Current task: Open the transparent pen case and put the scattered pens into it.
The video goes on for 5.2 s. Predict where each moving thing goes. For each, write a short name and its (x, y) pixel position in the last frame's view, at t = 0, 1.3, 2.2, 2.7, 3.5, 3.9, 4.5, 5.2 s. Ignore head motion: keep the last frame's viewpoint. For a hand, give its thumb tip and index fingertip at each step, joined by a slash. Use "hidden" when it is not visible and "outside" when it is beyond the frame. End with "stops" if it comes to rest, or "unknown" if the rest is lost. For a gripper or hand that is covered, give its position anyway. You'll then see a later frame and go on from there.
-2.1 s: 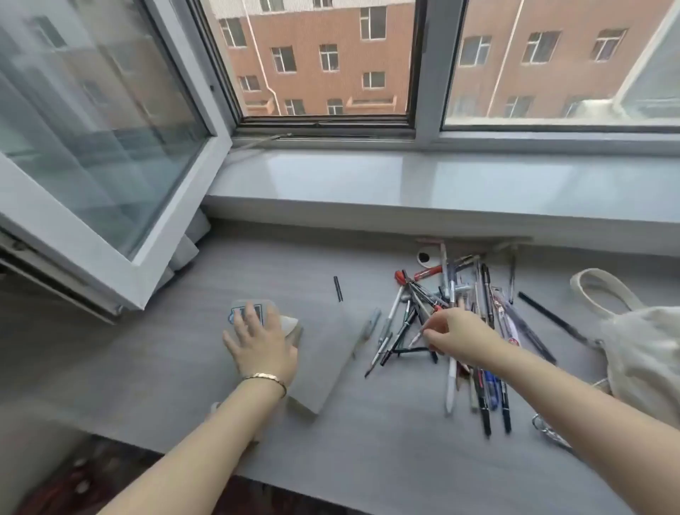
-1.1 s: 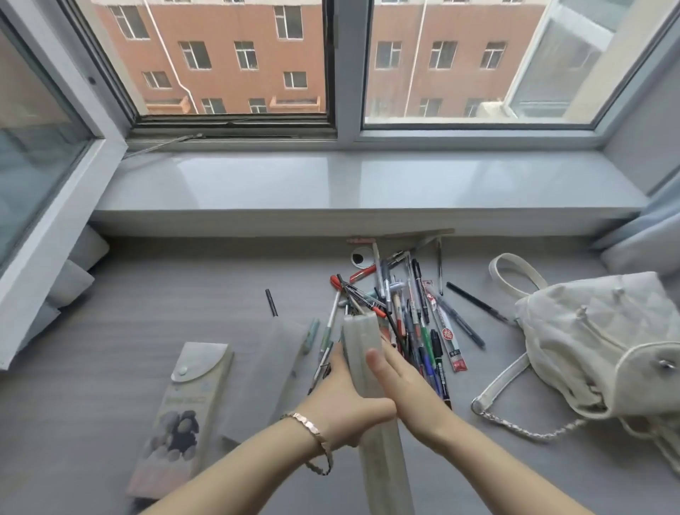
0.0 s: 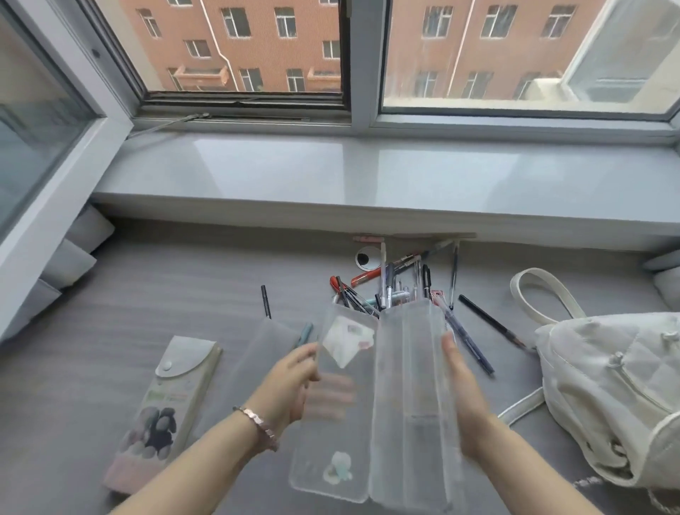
transparent pen case with stickers: (380, 404) (228, 428) (277, 384) (364, 359) (307, 352) (307, 351) (316, 352) (319, 373)
teal mini highlighter: (305, 336) hidden (358, 356) (383, 285) (263, 284) (258, 284) (267, 285) (278, 304)
blue and purple mini highlighters: hidden hidden hidden hidden hidden hidden (432, 293) (394, 306)
left hand: (322, 378)/(341, 356) (221, 317)/(209, 334) (237, 306)/(223, 332) (287, 354)/(293, 357) (261, 290)/(266, 318) (255, 291)/(259, 319) (265, 293)/(269, 321) (272, 308)/(270, 335)
right hand: (432, 332)/(393, 354) (292, 332)/(304, 328) (339, 361)/(336, 354) (421, 337)/(413, 332) (412, 301)/(419, 313) (414, 293)/(411, 302) (441, 308)/(440, 298) (395, 313)/(399, 318)

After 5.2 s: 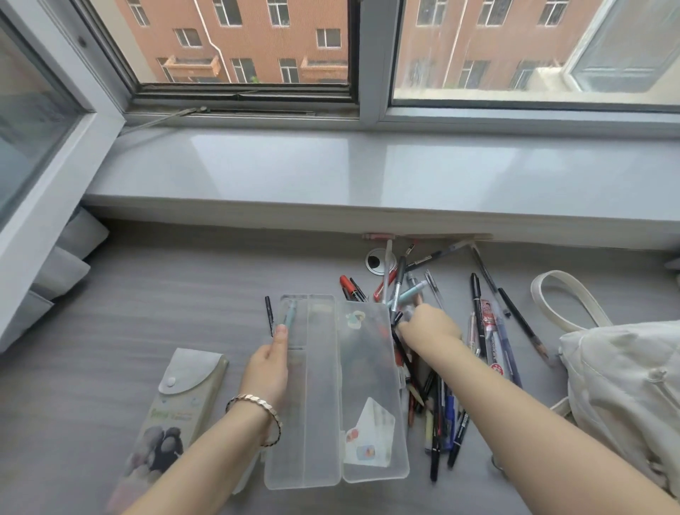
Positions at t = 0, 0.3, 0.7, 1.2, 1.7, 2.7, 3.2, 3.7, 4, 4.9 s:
transparent pen case with stickers: (336, 391) (368, 408) (394, 448) (398, 451) (396, 459) (361, 364) (362, 370) (304, 394) (294, 414) (307, 414)
teal mini highlighter: (289, 315) (325, 329) (341, 341) (362, 358) (351, 336) (331, 300) (312, 303) (239, 357) (226, 359) (242, 352)
blue and purple mini highlighters: (408, 312) (389, 297) (370, 348) (379, 356) (375, 363) (342, 303) (325, 302) (252, 351) (239, 352) (256, 348)
pink mini highlighter: (378, 236) (378, 236) (378, 236) (378, 236) (378, 236) (375, 228) (372, 280) (319, 399) (288, 466) (283, 474)
plain wooden pencil: (414, 394) (414, 394) (414, 394) (414, 394) (414, 394) (414, 394) (414, 394) (414, 394) (414, 394) (414, 324)
left hand: (283, 321)/(282, 351) (303, 328)/(318, 337) (339, 354)/(342, 357) (339, 356)/(346, 358) (346, 357)/(356, 356) (317, 295)/(333, 304) (301, 303)/(312, 307) (232, 366)/(240, 368) (211, 372)/(225, 374) (228, 359)/(237, 360)
right hand: (410, 319)/(414, 324) (376, 309)/(379, 323) (358, 339)/(362, 323) (394, 323)/(384, 331) (362, 345)/(365, 322) (382, 242)/(374, 235) (365, 286)/(363, 260) (309, 480)/(291, 453) (299, 453)/(290, 442) (415, 344)/(422, 332)

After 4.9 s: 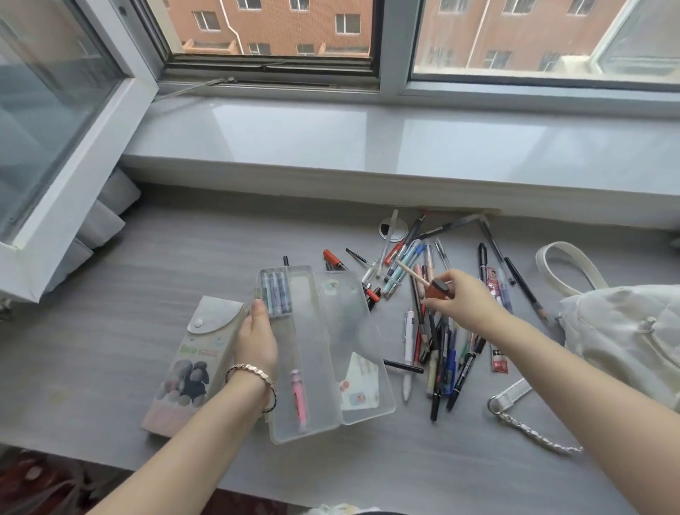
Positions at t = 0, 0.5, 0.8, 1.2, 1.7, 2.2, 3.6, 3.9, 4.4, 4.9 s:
transparent pen case with stickers: (322, 353) (345, 353) (361, 366) (359, 379) (312, 352) (345, 347) (336, 367) (333, 376) (317, 374) (331, 375)
teal mini highlighter: (266, 294) (285, 297) (309, 301) (313, 307) (265, 288) (283, 292) (280, 304) (272, 310) (258, 308) (267, 315)
blue and purple mini highlighters: (278, 292) (298, 294) (322, 299) (326, 307) (277, 288) (295, 291) (293, 303) (285, 309) (271, 307) (281, 312)
pink mini highlighter: (300, 399) (335, 396) (347, 423) (333, 427) (280, 391) (338, 385) (319, 417) (309, 427) (293, 426) (315, 423)
red 2B eraser: (439, 290) (366, 348) (327, 355) (322, 370) (273, 345) (311, 347) (296, 348) (287, 355) (272, 353) (289, 357)
coral mini highlighter: (420, 280) (420, 280) (420, 280) (420, 280) (416, 273) (384, 316) (300, 395) (292, 402) (275, 403) (296, 404)
dark blue pen: hidden hidden hidden hidden hidden hidden (445, 327) (428, 310) (409, 304) (412, 266)
white pen: (408, 356) (408, 356) (408, 356) (408, 356) (408, 356) (408, 356) (408, 356) (408, 356) (413, 355) (409, 292)
plain wooden pencil: (423, 280) (441, 309) (441, 309) (441, 309) (441, 309) (441, 309) (436, 306) (417, 291) (407, 275) (407, 275)
left hand: (254, 297)/(260, 304) (276, 298)/(278, 307) (300, 301)/(321, 315) (301, 306)/(319, 318) (253, 285)/(262, 296) (275, 293)/(284, 308) (272, 309)/(288, 321) (260, 313)/(273, 319) (245, 315)/(261, 319) (258, 318)/(268, 328)
right hand: (423, 299)/(430, 289) (361, 349)/(357, 323) (326, 349)/(320, 329) (326, 353)/(326, 332) (418, 269)/(411, 267) (356, 314)/(347, 290) (444, 336)/(450, 329) (426, 331)/(434, 336) (406, 318)/(414, 324) (391, 280)/(400, 289)

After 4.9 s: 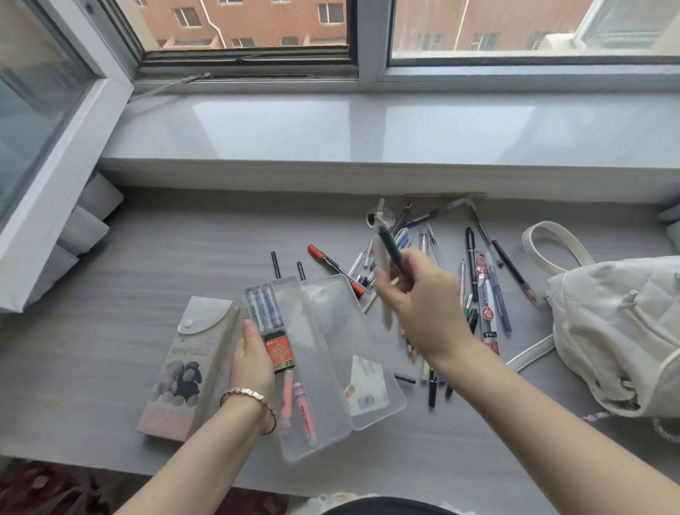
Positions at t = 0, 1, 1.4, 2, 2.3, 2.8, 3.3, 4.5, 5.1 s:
transparent pen case with stickers: (322, 366) (340, 369) (354, 372) (369, 369) (364, 338) (353, 345) (411, 369) (410, 378) (396, 371)
teal mini highlighter: (255, 311) (276, 310) (300, 309) (324, 300) (314, 276) (304, 284) (366, 304) (359, 309) (345, 300)
blue and purple mini highlighters: (269, 308) (289, 308) (312, 308) (336, 300) (326, 276) (315, 285) (377, 304) (372, 309) (358, 300)
pink mini highlighter: (305, 414) (321, 421) (339, 424) (341, 420) (335, 385) (325, 391) (389, 416) (391, 432) (379, 424)
red 2B eraser: (279, 351) (299, 353) (319, 354) (334, 346) (326, 319) (316, 327) (379, 348) (374, 355) (363, 348)
coral mini highlighter: (287, 397) (303, 401) (321, 401) (329, 391) (324, 359) (316, 361) (377, 389) (377, 405) (364, 399)
dark blue pen: (393, 253) (353, 311) (351, 346) (358, 372) (351, 345) (340, 351) (402, 377) (399, 385) (385, 375)
white pen: (384, 278) (330, 341) (345, 357) (370, 382) (361, 335) (350, 341) hidden hidden (401, 344)
peach pen: (424, 246) (424, 246) (424, 246) (424, 246) (424, 246) (442, 239) (418, 317) (427, 402) (408, 376)
left hand: (245, 315)/(258, 325) (263, 317)/(283, 326) (288, 314)/(308, 329) (309, 300)/(330, 318) (300, 276)/(320, 300) (292, 286)/(311, 308) (355, 303)/(366, 314) (348, 310)/(366, 321) (334, 304)/(354, 316)
right hand: (374, 269)/(383, 276) (331, 324)/(331, 344) (331, 359)/(345, 315) (351, 336)/(349, 314) (415, 254)/(412, 247) (438, 264)/(443, 253) (399, 332)/(389, 267) (406, 333)/(400, 319) (377, 353)/(379, 311)

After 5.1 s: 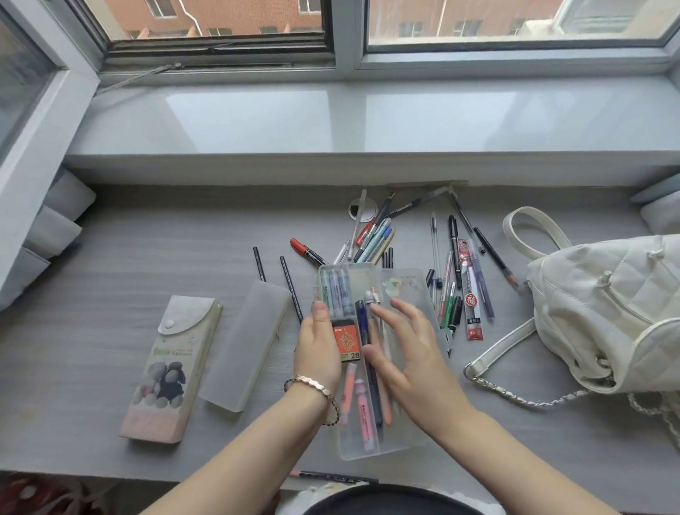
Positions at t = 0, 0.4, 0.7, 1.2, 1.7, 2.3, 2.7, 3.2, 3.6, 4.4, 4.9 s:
transparent pen case with stickers: (380, 361) (338, 347) (323, 351) (351, 362) (353, 349) (340, 368) (346, 379) (335, 368) (332, 349) (324, 342) (325, 336)
teal mini highlighter: (327, 293) (273, 295) hidden hidden hidden hidden hidden hidden hidden hidden hidden
blue and purple mini highlighters: (340, 292) (286, 293) hidden hidden hidden hidden hidden hidden hidden (281, 288) (279, 285)
pink mini highlighter: (364, 414) (308, 400) hidden hidden hidden hidden hidden hidden hidden (319, 393) (326, 387)
red 2B eraser: (346, 340) (291, 336) hidden hidden hidden hidden hidden hidden hidden (297, 345) (301, 341)
coral mini highlighter: (347, 391) (292, 382) hidden hidden hidden hidden hidden hidden hidden (309, 394) (318, 390)
dark blue pen: (370, 366) (312, 357) hidden hidden hidden hidden hidden hidden hidden (319, 348) (323, 344)
white pen: (385, 334) (330, 345) hidden hidden hidden hidden hidden hidden hidden hidden hidden
peach pen: (379, 366) (321, 350) hidden hidden hidden hidden hidden hidden hidden (321, 340) (325, 337)
yellow mini highlighter: (413, 351) (413, 351) (413, 351) (413, 351) (413, 351) (413, 351) (413, 351) (413, 351) (413, 351) (414, 329) (415, 314)
left hand: (316, 297)/(338, 308) (262, 301)/(285, 316) (284, 289)/(325, 303) (330, 317)/(339, 317) (330, 300)/(376, 309) (308, 308)/(350, 309) (305, 322)/(345, 320) (299, 310)/(339, 312) (300, 293)/(349, 300) (282, 303)/(328, 308) (282, 300)/(328, 303)
right hand: (359, 345)/(361, 302) (393, 307)/(372, 327) (306, 383)/(306, 325) (345, 364)/(358, 330) (332, 348)/(365, 292) (329, 389)/(355, 346) (344, 425)/(347, 354) (347, 363)/(340, 339) (347, 382)/(339, 323) (392, 349)/(405, 319) (419, 318)/(413, 296)

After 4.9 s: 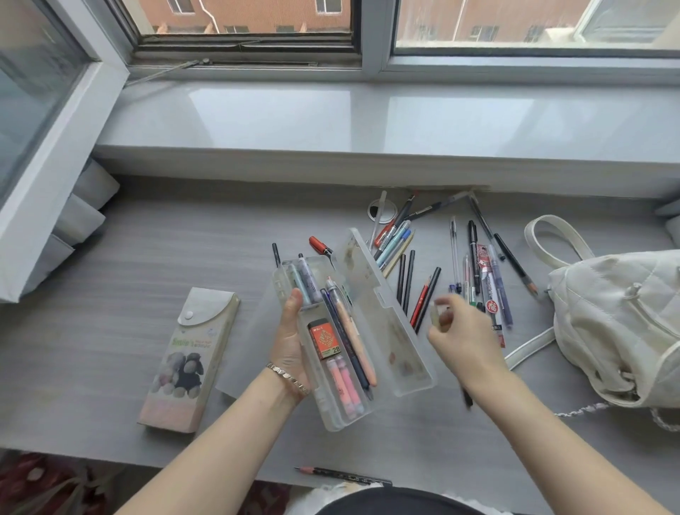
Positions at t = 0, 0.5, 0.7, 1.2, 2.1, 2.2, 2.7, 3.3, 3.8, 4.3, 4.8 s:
transparent pen case with stickers: (348, 334) (353, 319) (350, 317) (343, 336) (388, 335) (391, 339) (379, 335) (378, 333) (386, 322) (366, 329) (371, 343)
blue and purple mini highlighters: (305, 281) (306, 269) (308, 266) hidden hidden hidden (351, 268) (345, 267) hidden hidden hidden
pink mini highlighter: (348, 384) (358, 376) (361, 372) hidden hidden hidden (374, 392) (368, 391) hidden hidden hidden
red 2B eraser: (324, 338) (335, 325) (334, 326) hidden hidden hidden (359, 339) (355, 335) hidden hidden hidden
coral mini highlighter: (340, 388) (349, 379) (353, 375) hidden hidden hidden (363, 393) (357, 392) hidden hidden hidden
dark blue pen: (346, 342) (347, 310) (356, 327) hidden hidden hidden (381, 349) (379, 345) hidden hidden hidden
peach pen: (355, 334) (356, 305) (363, 319) hidden hidden hidden (391, 341) (388, 339) hidden hidden hidden
yellow mini highlighter: (436, 316) (343, 366) (344, 381) hidden hidden hidden (352, 395) (347, 394) hidden hidden hidden
left hand: (309, 296)/(350, 302) (313, 282)/(357, 287) (314, 277)/(361, 278) (356, 307)/(366, 295) (360, 281)/(371, 281) (364, 284)/(369, 277) (362, 265)/(335, 266) (352, 248)/(335, 254) (377, 297)/(380, 282) (345, 272)/(387, 291) (331, 286)/(386, 299)
right hand: (439, 321)/(433, 299) (334, 376)/(331, 361) (397, 282)/(395, 264) (344, 355)/(336, 308) (364, 372)/(410, 288) (372, 367)/(395, 302) (382, 351)/(391, 304) (393, 345)/(386, 304) (358, 347)/(414, 280) (357, 327)/(369, 284) (383, 311)/(389, 310)

